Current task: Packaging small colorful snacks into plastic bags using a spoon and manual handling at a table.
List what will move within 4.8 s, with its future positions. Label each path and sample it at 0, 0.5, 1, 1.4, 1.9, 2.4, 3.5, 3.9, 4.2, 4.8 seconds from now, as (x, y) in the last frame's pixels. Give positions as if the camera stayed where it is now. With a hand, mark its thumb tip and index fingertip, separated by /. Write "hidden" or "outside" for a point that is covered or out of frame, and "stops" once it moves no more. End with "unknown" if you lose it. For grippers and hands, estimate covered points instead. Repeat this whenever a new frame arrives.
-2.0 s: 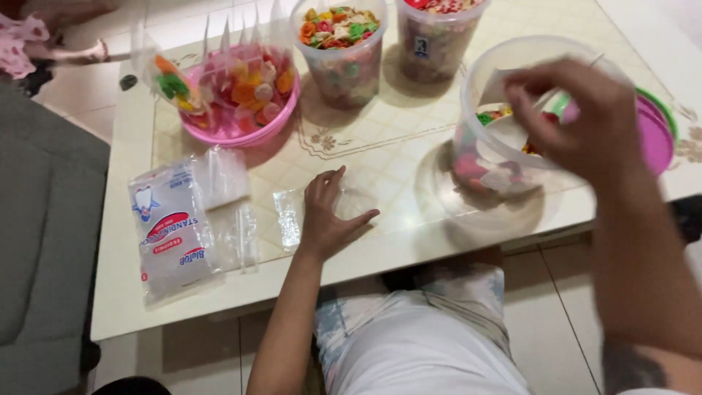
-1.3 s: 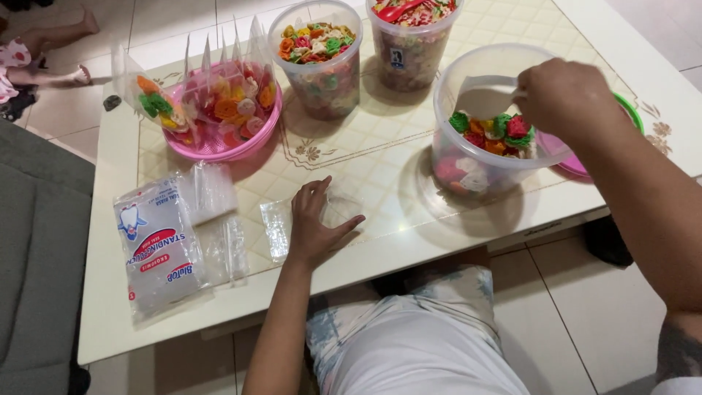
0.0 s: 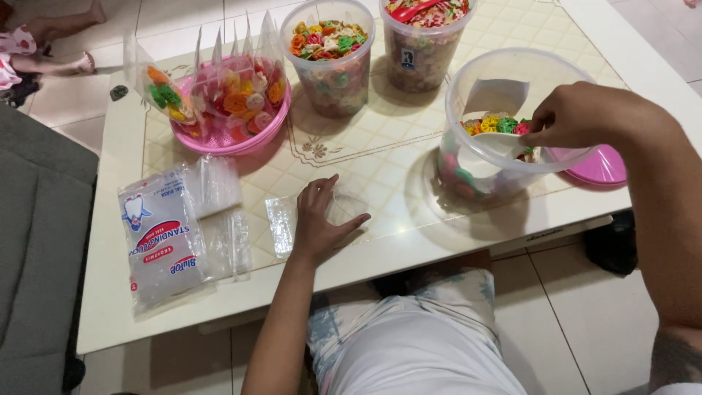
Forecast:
white plastic spoon: (501, 144) (499, 141) (503, 147) (504, 132) (475, 136) (380, 184) (499, 148) (498, 141) (498, 148) (494, 142)
cream-colored cracker: hidden hidden hidden (479, 139) (449, 146) (341, 216) (331, 213) stops
right hand: (524, 141)/(537, 142) (516, 143)/(529, 140) (523, 145)/(540, 144) (534, 125)/(557, 144) (511, 132)/(533, 146) (405, 180)/(422, 175) (511, 152)/(518, 153) (512, 146)/(522, 143) (498, 149)/(522, 154) (505, 148)/(518, 147)

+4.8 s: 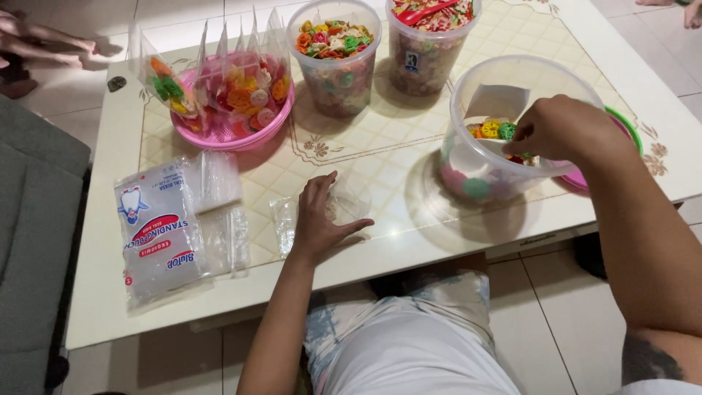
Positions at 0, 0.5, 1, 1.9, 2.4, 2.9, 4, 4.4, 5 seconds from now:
white plastic spoon: (496, 146) (513, 158) (515, 161) (493, 141) (488, 143) (487, 149) (376, 180) (449, 103) (519, 152)
green flower-shaped cracker: hidden hidden hidden hidden hidden hidden (354, 195) (331, 221) (334, 221)
right hand: (507, 152)/(519, 152) (523, 163)/(536, 161) (527, 161)/(550, 167) (506, 144)/(529, 146) (501, 151)/(516, 147) (492, 149)/(512, 159) (398, 180)/(412, 175) (482, 112)/(503, 115) (542, 149)/(553, 152)

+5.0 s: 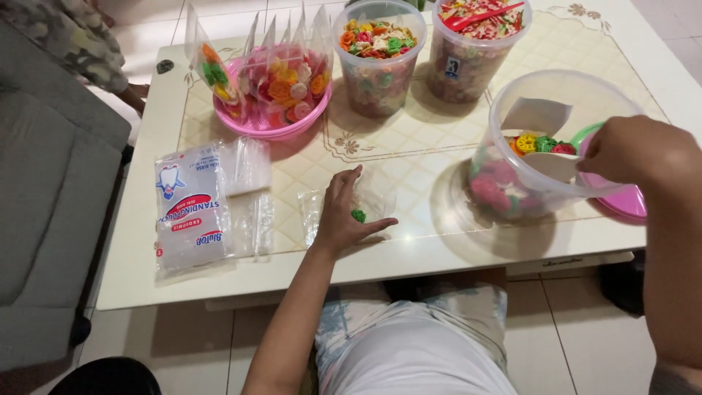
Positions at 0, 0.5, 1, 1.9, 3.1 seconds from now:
white plastic spoon: (554, 166) (528, 158) (546, 173) (538, 162) (530, 165)
right hand: (579, 165)/(590, 169) (542, 163)/(550, 165) (557, 178)/(561, 181) (552, 163)/(570, 170) (540, 168)/(545, 171)

